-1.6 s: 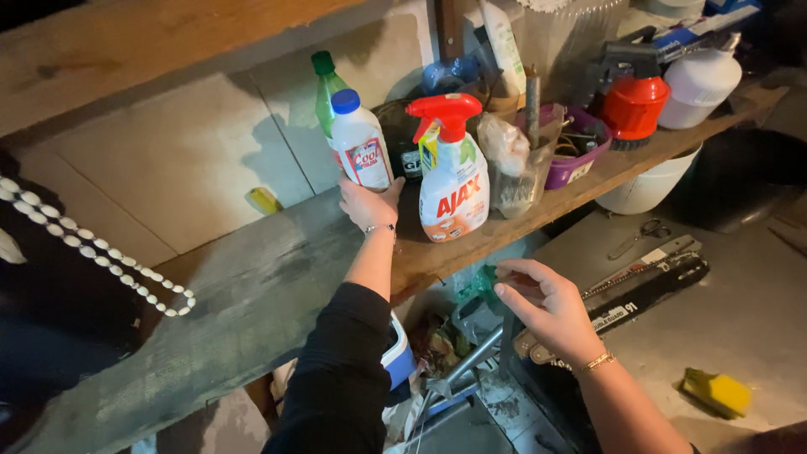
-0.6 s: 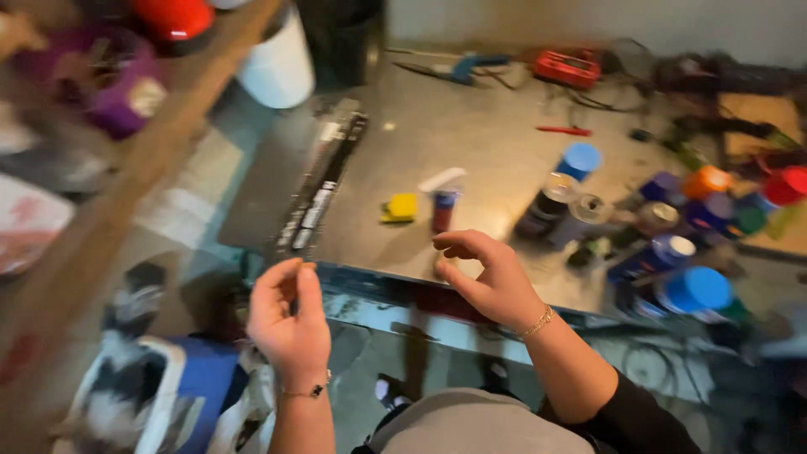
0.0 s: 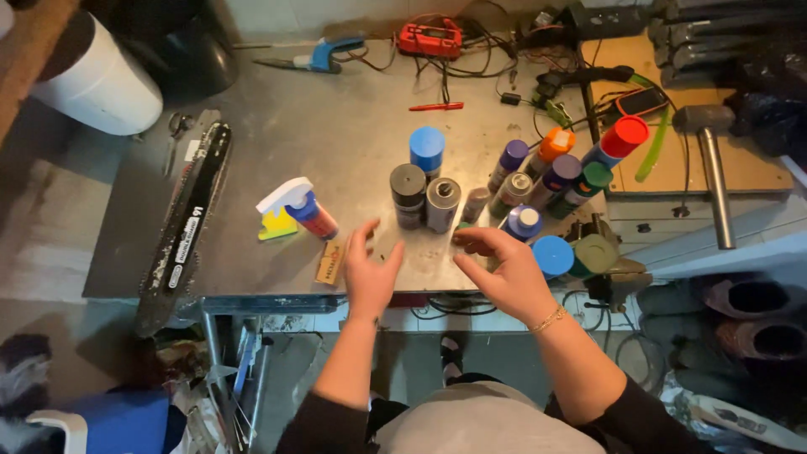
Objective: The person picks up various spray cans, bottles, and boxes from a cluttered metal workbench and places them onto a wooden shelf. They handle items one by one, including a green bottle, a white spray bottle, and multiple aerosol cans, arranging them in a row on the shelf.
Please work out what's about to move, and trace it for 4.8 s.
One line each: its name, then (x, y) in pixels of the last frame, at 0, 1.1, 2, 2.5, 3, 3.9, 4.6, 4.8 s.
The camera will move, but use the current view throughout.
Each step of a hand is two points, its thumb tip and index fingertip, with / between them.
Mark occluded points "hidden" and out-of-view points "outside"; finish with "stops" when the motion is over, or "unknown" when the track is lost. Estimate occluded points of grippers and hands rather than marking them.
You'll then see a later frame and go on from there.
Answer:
black spray paint can with black cap: (409, 195) (322, 258) outside outside outside outside outside hidden
left hand: (401, 245)/(376, 222) (361, 267)/(318, 256) outside outside outside outside outside outside
right hand: (455, 258)/(454, 234) (375, 284)/(365, 261) outside outside outside outside outside outside

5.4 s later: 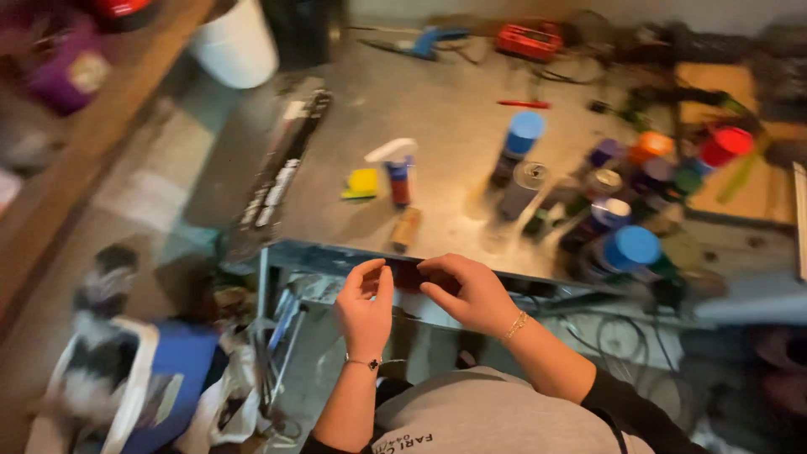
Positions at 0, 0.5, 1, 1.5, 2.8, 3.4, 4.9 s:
spray paint can with blue cap: (618, 253) (618, 253) (618, 253) (618, 253) (433, 265) outside outside
left hand: (383, 271)/(380, 263) (521, 238)/(520, 229) (547, 222)/(549, 212) (619, 276)/(606, 229) (463, 280)/(414, 265) outside outside
right hand: (425, 286)/(419, 268) (566, 256)/(567, 238) (674, 232)/(685, 216) (710, 228)/(720, 215) (486, 301)/(458, 248) outside outside

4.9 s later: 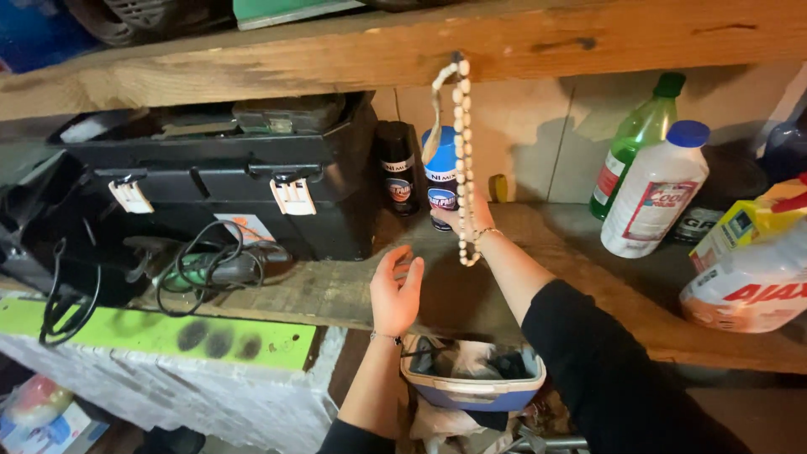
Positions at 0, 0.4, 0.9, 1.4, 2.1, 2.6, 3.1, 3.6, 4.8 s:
spray paint can with blue cap: (443, 177) (437, 170) (431, 168) (423, 174) stops
left hand: (420, 260)/(407, 252) (402, 254)/(395, 245) (398, 256)/(395, 247) (402, 266)/(400, 256) outside outside unknown
right hand: (430, 212)/(456, 176) (421, 203)/(447, 173) (420, 203)/(446, 174) (443, 218)/(473, 190) outside unknown

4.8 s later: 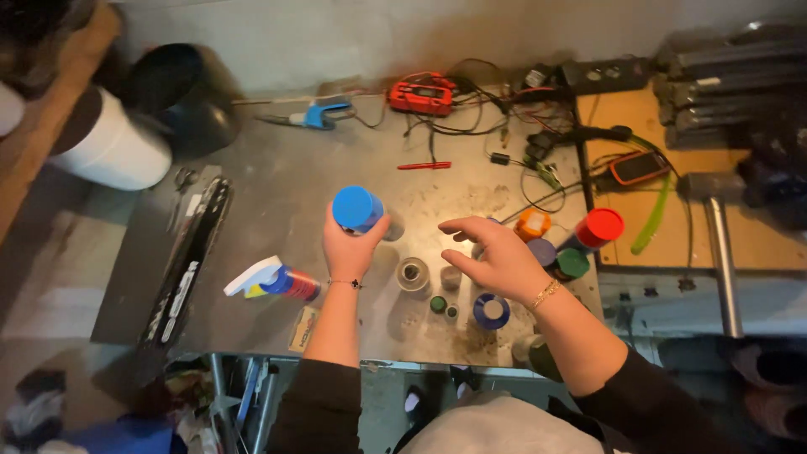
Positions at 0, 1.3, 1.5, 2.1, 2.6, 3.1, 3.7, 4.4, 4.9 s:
spray paint can with blue cap: (362, 214) outside outside outside outside outside outside stops
left hand: (386, 221)/(350, 199) outside outside outside outside outside outside outside outside/(325, 443)
right hand: (446, 256)/(441, 228) outside outside outside outside outside outside outside (398, 433)/(397, 408)

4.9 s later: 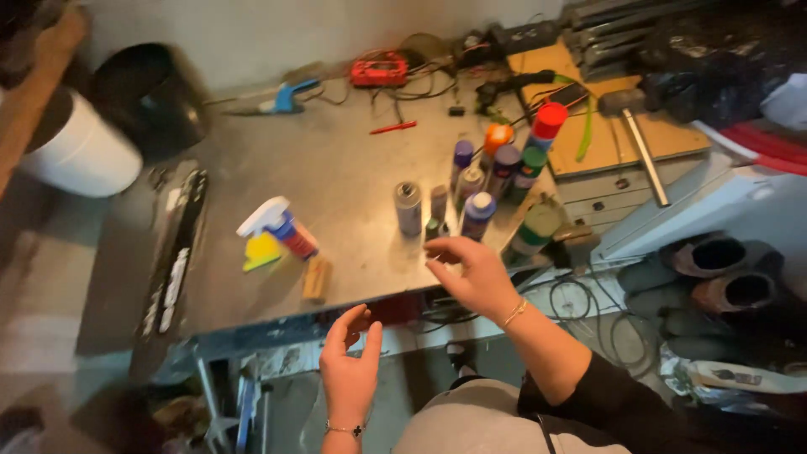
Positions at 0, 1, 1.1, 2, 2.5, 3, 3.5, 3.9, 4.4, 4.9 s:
white capless F1 aerosol can: (407, 208) (401, 205) (401, 207) (335, 221) outside outside outside outside outside outside
left hand: (375, 328)/(365, 309) (424, 199)/(384, 184) (425, 199)/(388, 187) (352, 219)/(305, 199) outside outside outside outside outside outside
right hand: (429, 264)/(424, 248) (539, 125)/(562, 99) (540, 125)/(562, 100) (373, 247)/(341, 187) outside outside outside outside outside outside

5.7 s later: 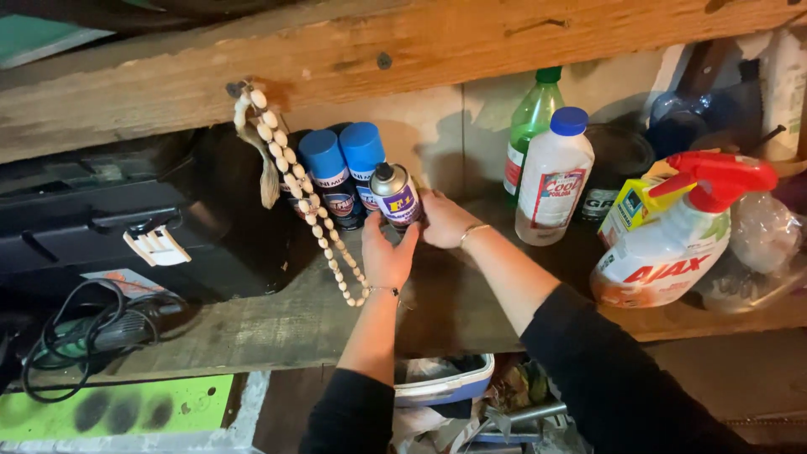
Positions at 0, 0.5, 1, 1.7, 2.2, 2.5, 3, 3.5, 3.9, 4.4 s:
white capless F1 aerosol can: (397, 198) (400, 194) (405, 187) (406, 174) (407, 171) (406, 170) (408, 175) (407, 185) (407, 185) hidden
left hand: (415, 225)/(379, 211) (424, 226)/(390, 208) (424, 220)/(391, 205) (422, 213)/(393, 201) (398, 219)/(381, 211) (355, 219)/(341, 222) (348, 220)/(321, 218) (411, 288)/(402, 282) outside outside
right hand: (418, 227)/(420, 202) (425, 188)/(431, 193) (423, 187)/(437, 193) (429, 182)/(446, 184) (406, 206)/(423, 181) (402, 206)/(426, 182) (413, 217)/(431, 185) (475, 294)/(480, 268) outside outside

